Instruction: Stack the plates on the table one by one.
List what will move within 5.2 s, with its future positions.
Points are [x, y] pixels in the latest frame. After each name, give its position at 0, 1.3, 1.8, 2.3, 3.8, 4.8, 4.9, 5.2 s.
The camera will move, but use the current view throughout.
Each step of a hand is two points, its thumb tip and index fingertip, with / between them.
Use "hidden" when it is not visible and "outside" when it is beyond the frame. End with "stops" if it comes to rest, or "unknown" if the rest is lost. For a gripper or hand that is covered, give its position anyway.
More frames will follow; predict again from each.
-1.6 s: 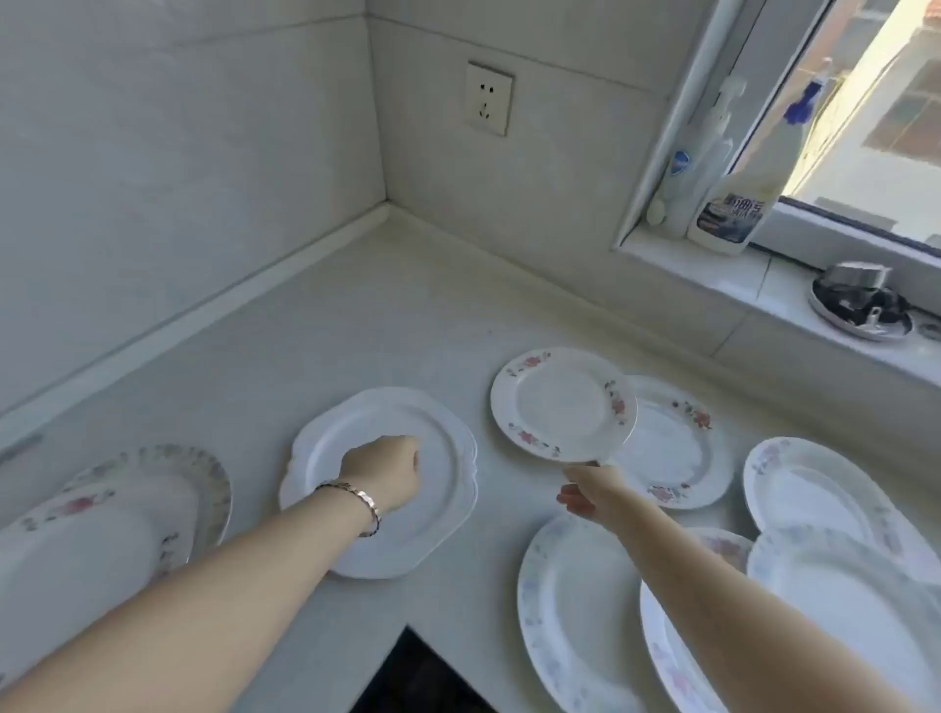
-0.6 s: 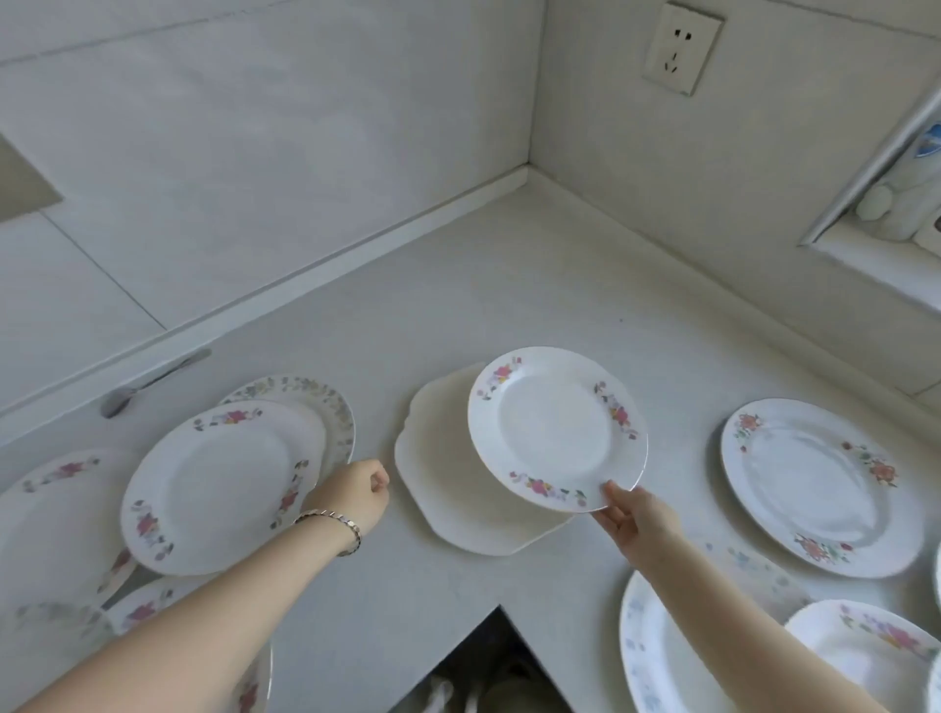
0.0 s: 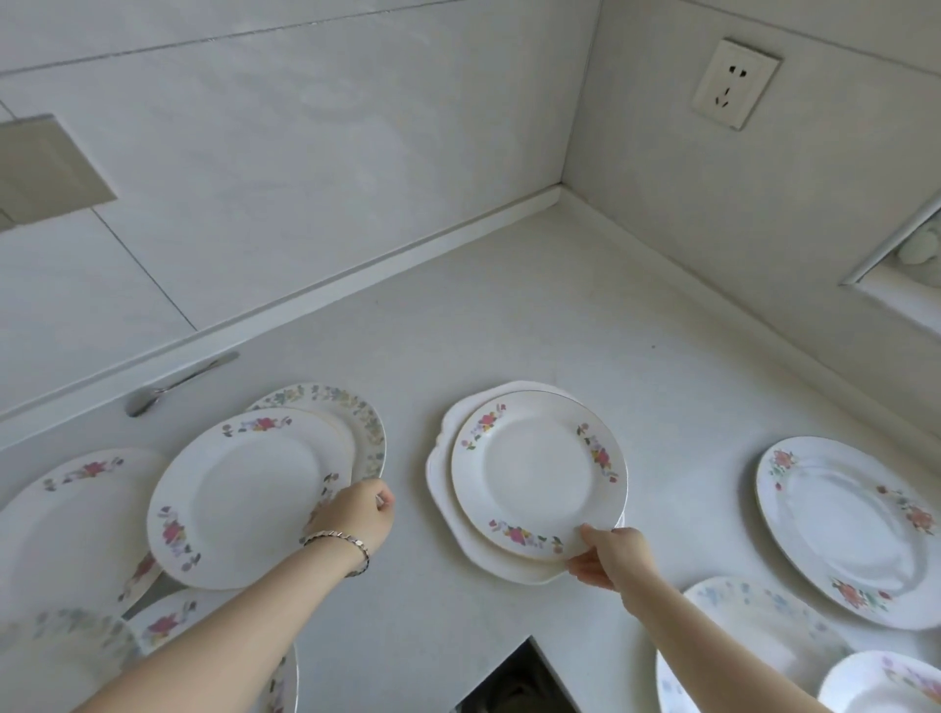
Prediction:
white plate with pink flowers: [250, 495] [234, 498] [402, 466] [553, 473] [593, 529] [593, 529] [593, 529] hidden
plate with grey-blue patterned rim: [338, 422] [338, 422] [338, 422] [338, 422] [296, 459] [477, 443] [512, 458] [540, 468]
left hand: [376, 500]/[391, 510] [186, 541]/[194, 541] [336, 497]/[337, 500] [457, 490]/[463, 492] [290, 533]/[255, 555] [414, 494]/[416, 486] [450, 500]/[454, 494] [486, 510]/[491, 505]
right hand: [582, 534]/[578, 549] [465, 504]/[461, 518] [611, 501]/[604, 511] [674, 524]/[671, 531] [576, 496]/[568, 507] [649, 490]/[636, 514] [658, 499]/[644, 523] [661, 515]/[650, 535]

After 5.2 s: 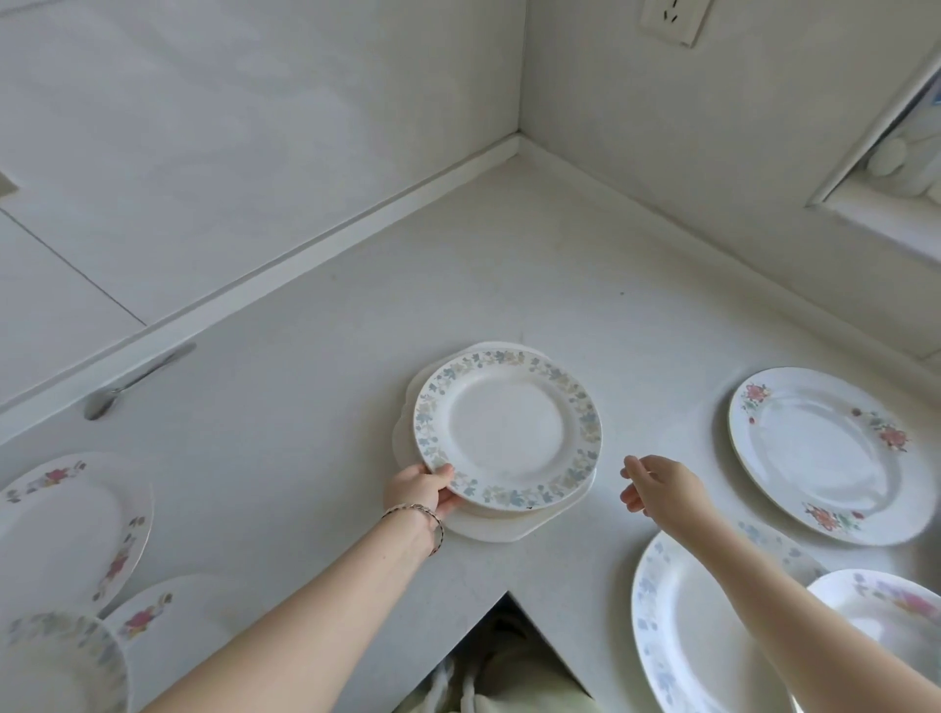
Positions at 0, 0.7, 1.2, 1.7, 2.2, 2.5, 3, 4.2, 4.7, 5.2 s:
plate with grey-blue patterned rim: [507, 428] [500, 429] [504, 408] [504, 408] [504, 408] [504, 408] [504, 408] hidden hidden hidden
plate with grey-blue patterned rim: [51, 672] [51, 672] [51, 672] [51, 672] outside [93, 697] [403, 481] [501, 433] [500, 432] [492, 431]
left hand: [451, 474]/[454, 468] [452, 465]/[421, 469] [349, 475]/[355, 475] outside outside outside [216, 522]/[220, 535] [300, 495]/[308, 505] [311, 492]/[319, 501] [261, 547]/[270, 556]
right hand: [628, 460]/[620, 481] [616, 458]/[609, 475] [472, 434]/[478, 441] [105, 621]/[144, 608] [70, 657]/[68, 678] [114, 618]/[110, 620] [465, 426]/[459, 427] [552, 433]/[588, 426] [536, 449]/[589, 412] [432, 462]/[435, 456]

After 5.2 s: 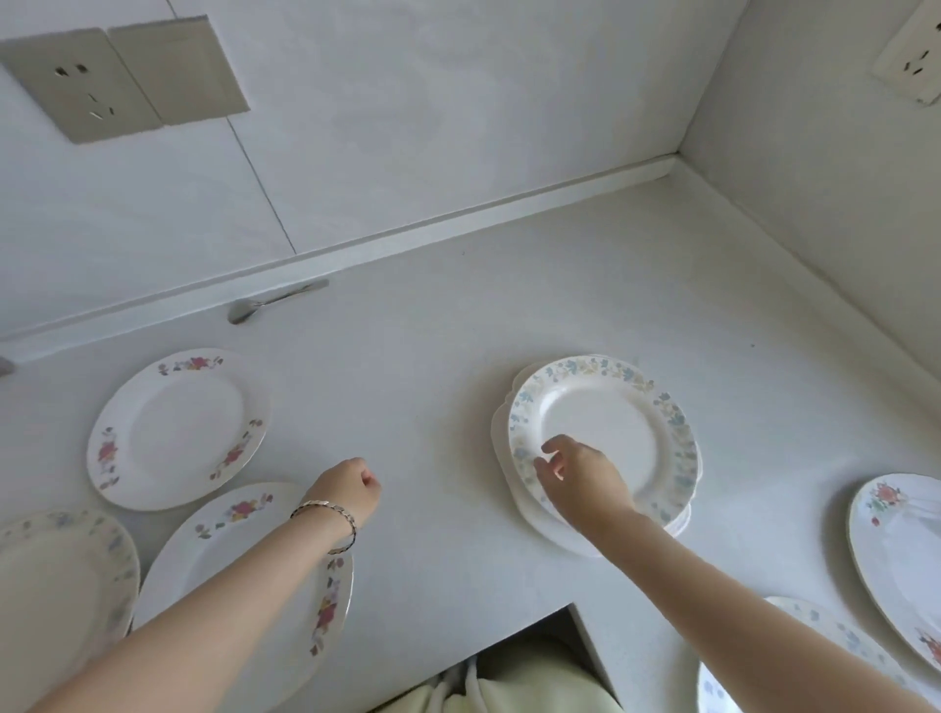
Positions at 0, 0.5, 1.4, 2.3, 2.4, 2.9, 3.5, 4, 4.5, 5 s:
white plate with pink flowers: [247, 595] [242, 600] [587, 441] [607, 447] [608, 447] [604, 444] [604, 444] [604, 444] [604, 444] hidden
white plate with pink flowers: [181, 428] [181, 428] [181, 428] [181, 428] [181, 428] [181, 428] [179, 421] [272, 378] [593, 427] [610, 449]
left hand: [362, 481]/[369, 491] [144, 586]/[150, 597] [364, 452]/[370, 464] [403, 455]/[412, 465] [399, 456]/[410, 467] [323, 484]/[333, 488] [191, 474]/[184, 481] [247, 441]/[231, 428] [527, 457]/[526, 442] [547, 475]/[544, 473]
right hand: [542, 457]/[540, 452] [315, 516]/[325, 525] [687, 466]/[682, 460] [667, 470]/[705, 464] [659, 468]/[704, 457] [472, 437]/[461, 435] [338, 460]/[331, 465] [446, 454]/[436, 452] [717, 480]/[700, 467] [747, 491]/[728, 479]

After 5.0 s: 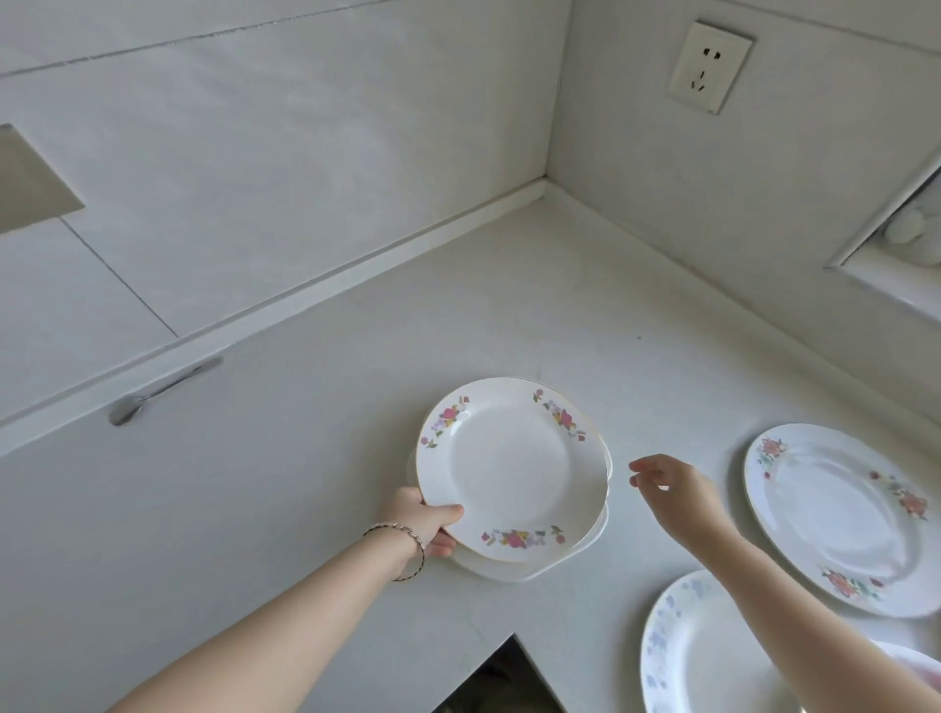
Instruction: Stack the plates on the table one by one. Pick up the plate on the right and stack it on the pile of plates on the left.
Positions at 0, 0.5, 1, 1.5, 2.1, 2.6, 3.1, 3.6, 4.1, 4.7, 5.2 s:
plate with blue floral rim: outside outside outside outside outside [82, 651] [455, 480] [504, 458] [506, 466] [514, 470] [471, 442]
left hand: [459, 509]/[455, 508] [465, 490]/[434, 460] [420, 485]/[401, 467] outside outside outside [324, 453]/[330, 489] [414, 437]/[424, 454] [442, 445]/[416, 464] [466, 458]/[430, 419] [669, 501]/[671, 506]
right hand: [644, 476]/[628, 469] [635, 476]/[621, 469] [558, 442]/[542, 439] [185, 571]/[187, 571] [74, 666]/[83, 666] [259, 579]/[256, 581] [602, 511]/[585, 506] [676, 517]/[655, 510] [651, 507]/[631, 501] [659, 542]/[640, 533] [832, 680]/[803, 651]

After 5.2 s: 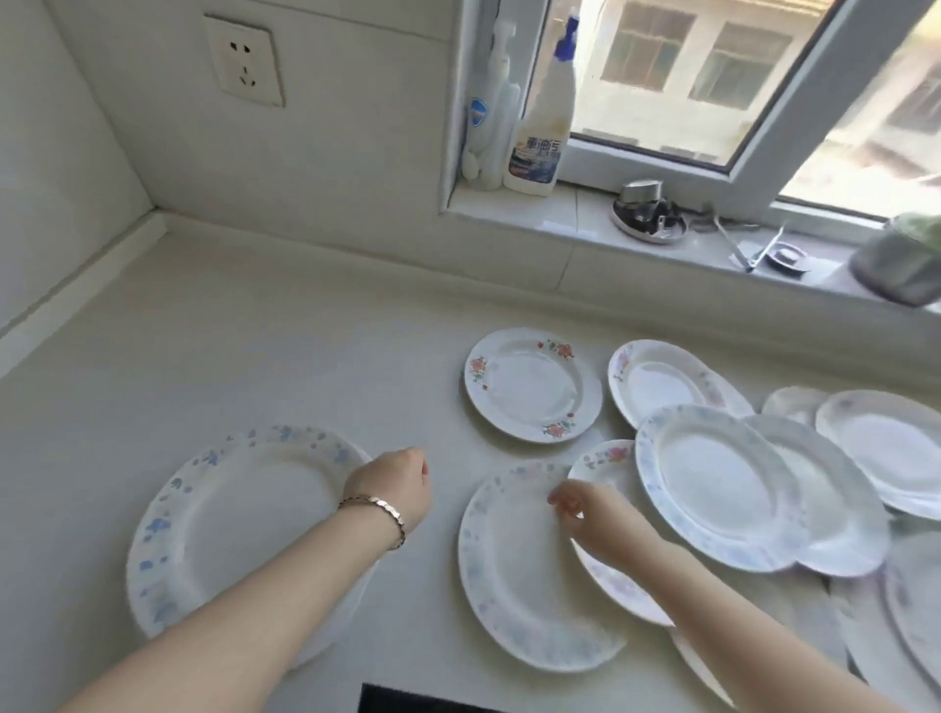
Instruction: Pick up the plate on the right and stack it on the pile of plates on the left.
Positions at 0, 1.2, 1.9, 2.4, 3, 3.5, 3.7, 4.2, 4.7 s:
plate with blue floral rim: [720, 487] [662, 461] [309, 527] [280, 533] [218, 538] stops
white plate with pink flowers: [632, 529] [632, 529] [632, 529] [632, 529] [632, 529] [639, 531] [642, 528] [474, 476] [321, 521]
left hand: [411, 466]/[419, 467] [448, 491]/[453, 503] [61, 631]/[91, 635] [82, 606]/[107, 592] [355, 490]/[370, 492] [501, 496]/[513, 502] [483, 504]/[499, 512] [319, 533]/[331, 539] [112, 647]/[129, 662]
right hand: [563, 506]/[546, 499] [724, 449]/[710, 455] [380, 463]/[385, 491] [340, 491]/[373, 495] [558, 523]/[561, 529] [698, 513]/[701, 545] [710, 506]/[704, 533] [559, 428]/[554, 451] [383, 467]/[392, 490]

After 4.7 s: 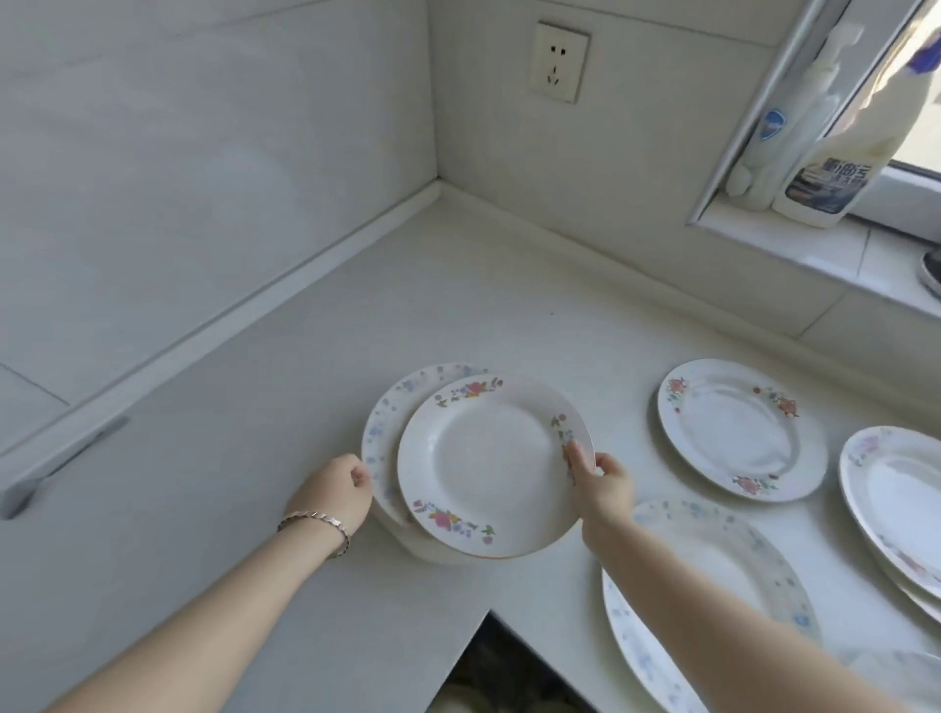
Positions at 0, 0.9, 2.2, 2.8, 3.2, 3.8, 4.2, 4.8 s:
white plate with pink flowers: [496, 465] [383, 426] [383, 426] [383, 426] hidden hidden hidden hidden
plate with blue floral rim: [710, 603] [710, 603] [539, 442] [479, 450] [461, 449] [427, 440] stops
white plate with orange flowers: [741, 429] [741, 429] [741, 429] [741, 429] [741, 429] [741, 429] [746, 428] [732, 374]
left hand: [357, 476]/[366, 491] [444, 466]/[456, 468] [394, 476]/[404, 480] [358, 453]/[369, 455] [377, 449]/[385, 450] [653, 460]/[647, 442] [703, 444]/[685, 449] [641, 401]/[653, 404]
right hand: [572, 441]/[573, 464] [656, 500]/[646, 500] [615, 418]/[624, 443] [539, 435]/[560, 441] [519, 440]/[545, 420] [761, 512]/[757, 523] [855, 531]/[829, 532] [771, 515]/[753, 518]

